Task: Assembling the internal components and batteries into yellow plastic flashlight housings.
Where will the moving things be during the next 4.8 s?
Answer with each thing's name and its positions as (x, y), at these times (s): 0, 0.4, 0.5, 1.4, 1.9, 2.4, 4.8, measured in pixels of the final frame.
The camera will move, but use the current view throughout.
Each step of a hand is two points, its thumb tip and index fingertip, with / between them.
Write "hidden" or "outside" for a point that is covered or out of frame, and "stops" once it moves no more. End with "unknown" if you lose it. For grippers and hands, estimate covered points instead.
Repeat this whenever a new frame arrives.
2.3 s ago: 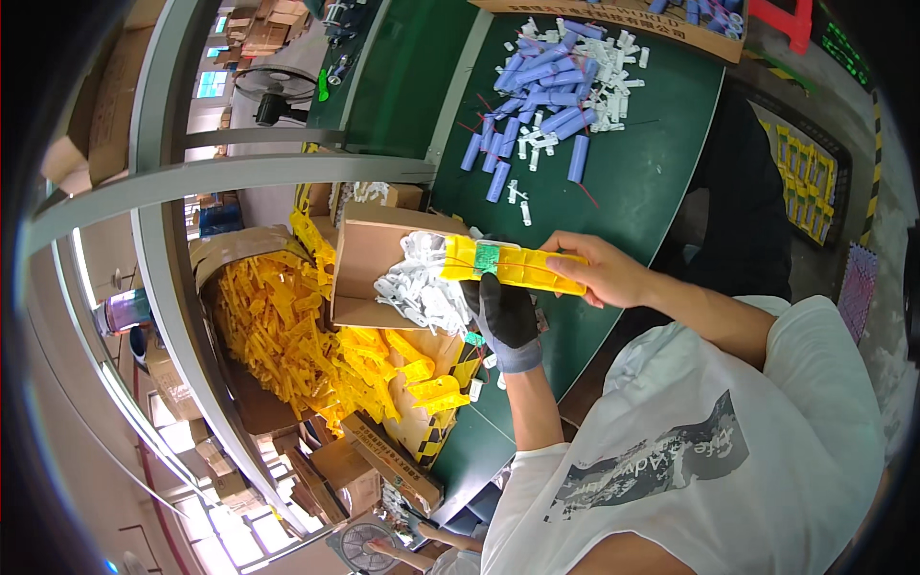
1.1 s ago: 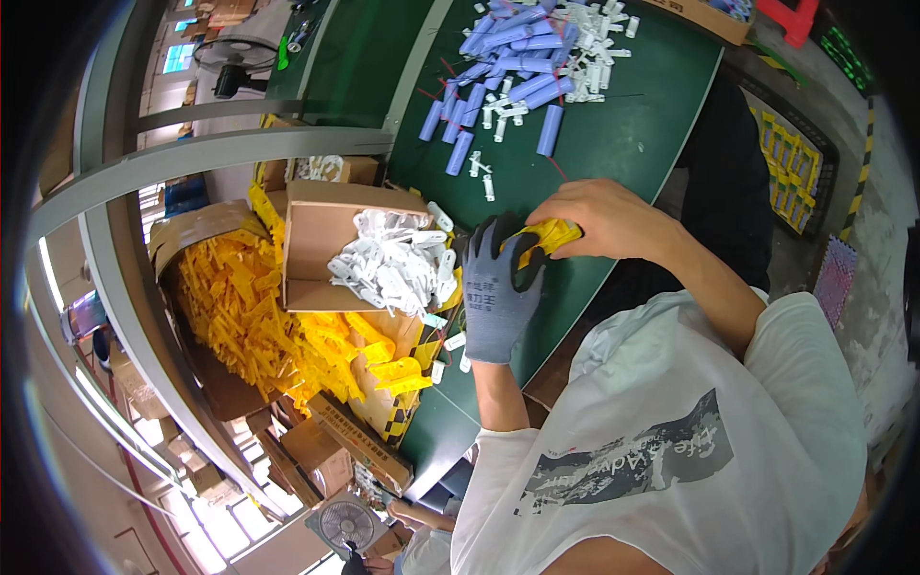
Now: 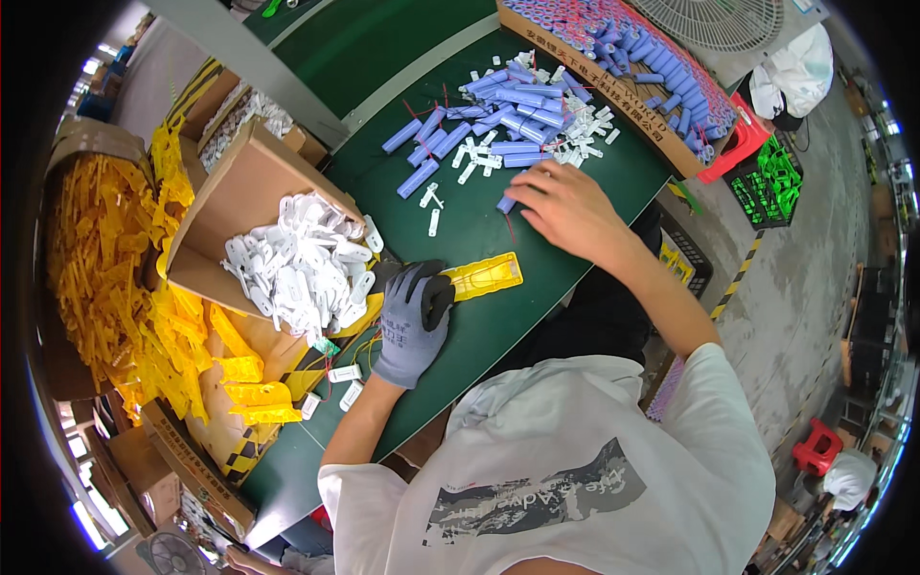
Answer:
blue cylindrical battery with wires: (512, 198) (482, 256) (473, 277) (472, 278) (473, 278) (474, 279) (463, 282)
small white plastic clip: (436, 200) (436, 200) (436, 200) (436, 200) (436, 200) (436, 200) (590, 221)
left hand: (444, 296)/(444, 281) (452, 291)/(448, 274) (452, 292)/(446, 273) (448, 297)/(445, 277) (465, 304)/(451, 271) (465, 301)/(456, 274) (460, 312)/(447, 280)
right hand: (524, 217)/(515, 199) (495, 260)/(482, 243) (492, 277)/(477, 262) stops

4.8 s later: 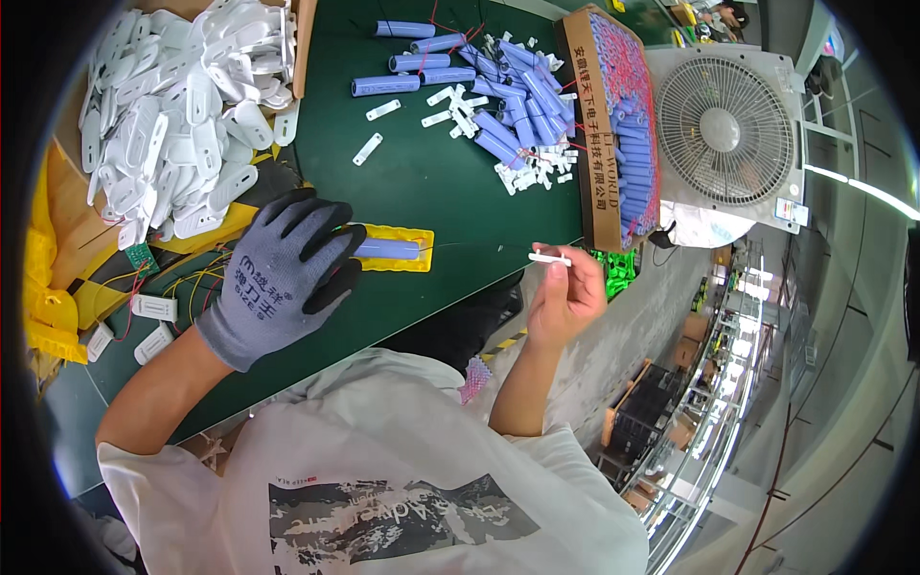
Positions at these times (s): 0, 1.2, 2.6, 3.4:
yellow plastic flashlight housing: (368, 247) (382, 248) outside outside
blue cylindrical battery with wires: (385, 249) (398, 251) outside outside
small white plastic clip: (549, 259) (429, 256) hidden hidden
left hand: (343, 276)/(355, 232) (357, 277)/(364, 236) (335, 268)/(351, 218) (324, 271)/(341, 226)
right hand: (551, 265)/(562, 248) (436, 254)/(442, 216) (531, 11)/(553, 14) outside

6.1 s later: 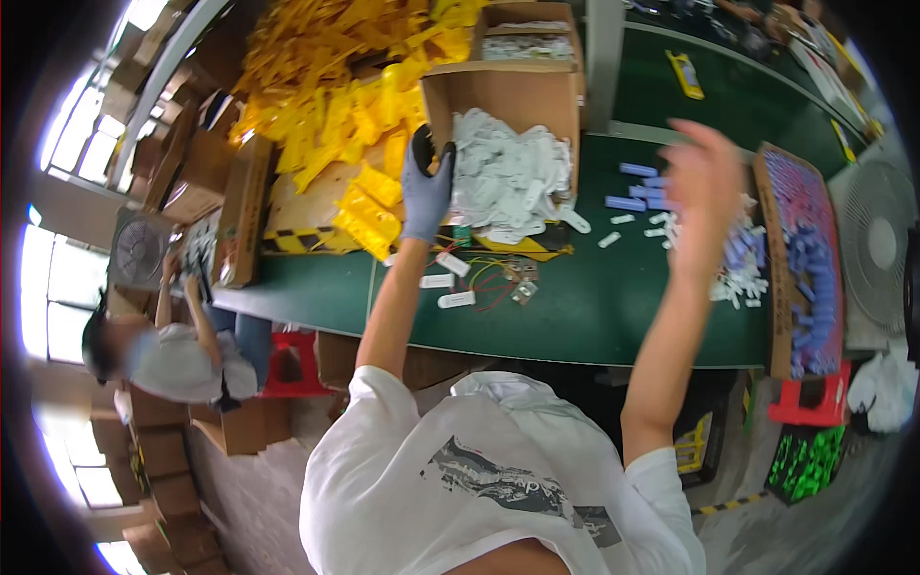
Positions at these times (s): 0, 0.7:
left hand: (440, 155)/(414, 135) (461, 157)/(442, 138)
right hand: (686, 178)/(685, 153) (568, 155)/(573, 128)

